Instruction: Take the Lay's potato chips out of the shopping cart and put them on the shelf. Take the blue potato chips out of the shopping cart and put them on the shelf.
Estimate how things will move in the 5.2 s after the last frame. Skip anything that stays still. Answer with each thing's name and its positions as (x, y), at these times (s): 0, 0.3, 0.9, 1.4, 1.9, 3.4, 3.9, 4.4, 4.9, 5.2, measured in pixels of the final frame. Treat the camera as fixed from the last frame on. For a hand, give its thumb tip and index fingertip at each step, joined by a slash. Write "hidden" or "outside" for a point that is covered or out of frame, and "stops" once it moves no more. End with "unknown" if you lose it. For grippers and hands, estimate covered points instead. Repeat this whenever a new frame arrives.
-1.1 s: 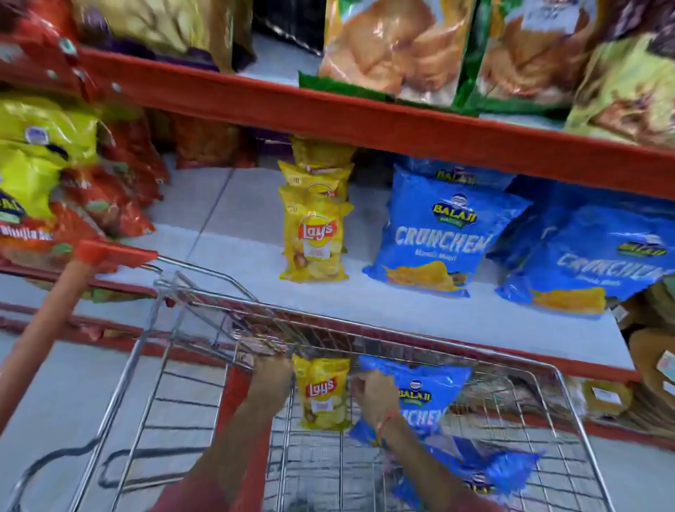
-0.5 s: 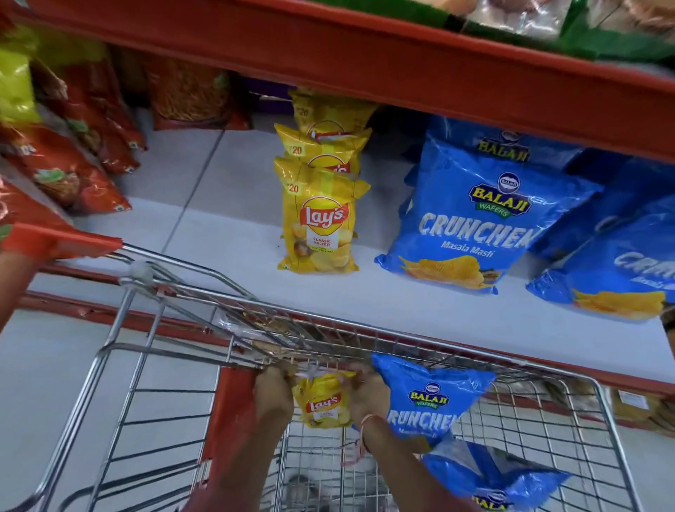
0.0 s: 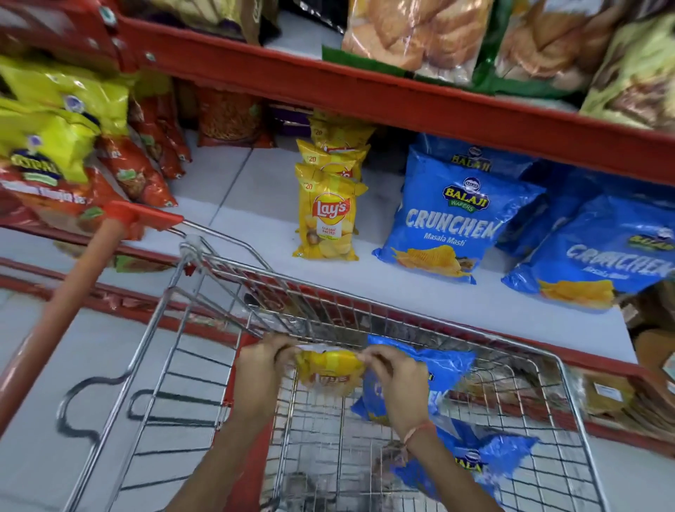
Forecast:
yellow Lay's chips bag: (329, 371) (346, 333) (350, 242) (346, 248) (353, 249) stops
blue Balaji Crunchem chips bag: (472, 461) (472, 461) (472, 461) (472, 461) (472, 461) (551, 283) (507, 282) stops
blue Balaji Crunchem chips bag: (427, 380) (427, 380) (427, 380) (427, 380) (427, 380) (427, 380) (427, 380) (427, 380) (411, 386) (416, 400)
left hand: (295, 350)/(298, 346) (293, 297)/(304, 287) (316, 192)/(315, 190) (309, 209)/(304, 191) (430, 361)/(425, 338) (481, 211)/(481, 207) (444, 244)/(433, 230) (381, 352)/(374, 334) (368, 356)/(365, 358) (377, 367)/(371, 367)
right hand: (366, 355)/(361, 355) (400, 307)/(395, 301) (394, 196)/(392, 199) (383, 215)/(388, 197) (485, 373)/(484, 363) outside (595, 242)/(607, 221) (484, 371)/(487, 369) (463, 370)/(468, 367) (486, 392)/(483, 384)

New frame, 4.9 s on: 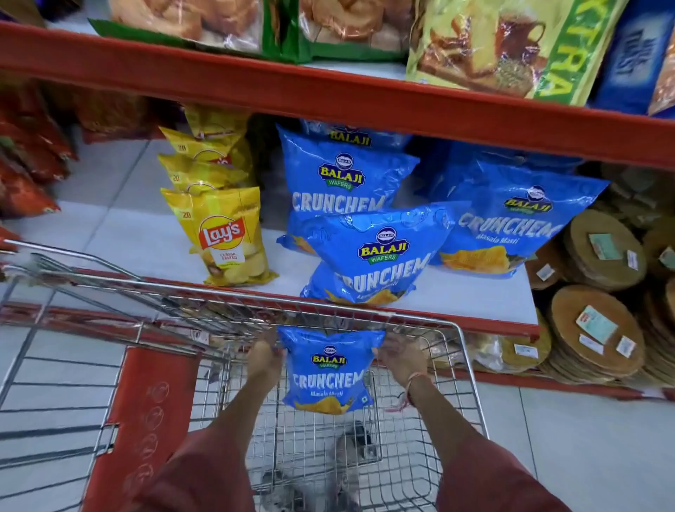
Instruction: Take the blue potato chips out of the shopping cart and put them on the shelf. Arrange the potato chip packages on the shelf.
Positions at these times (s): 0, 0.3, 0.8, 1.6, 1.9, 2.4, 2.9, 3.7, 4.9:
yellow Lay's chips bag: (224, 236) (224, 236) (224, 236) (224, 236) (224, 236) (224, 236) (217, 241) (194, 242) (194, 242)
blue Balaji Crunchem chips bag: (377, 257) (377, 257) (377, 257) (377, 257) (377, 257) (377, 264) (375, 259) (375, 259) (331, 256)
blue Balaji Crunchem chips bag: (328, 371) (332, 384) (378, 369) (534, 273) (524, 272) (539, 276) stops
left hand: (278, 347)/(278, 349) (285, 357)/(281, 357) (306, 343)/(307, 339) (507, 244)/(493, 230) (502, 230)/(493, 211) (343, 206)/(346, 199) (171, 198)/(181, 191) (225, 187)/(221, 172) (320, 190)/(312, 168)
right hand: (373, 350)/(381, 345) (393, 369)/(391, 361) (482, 360)/(483, 351) (671, 222)/(665, 216) (642, 225)/(638, 221) (432, 181)/(426, 173) (243, 199)/(242, 188) (274, 197)/(271, 179) (405, 206)/(404, 182)

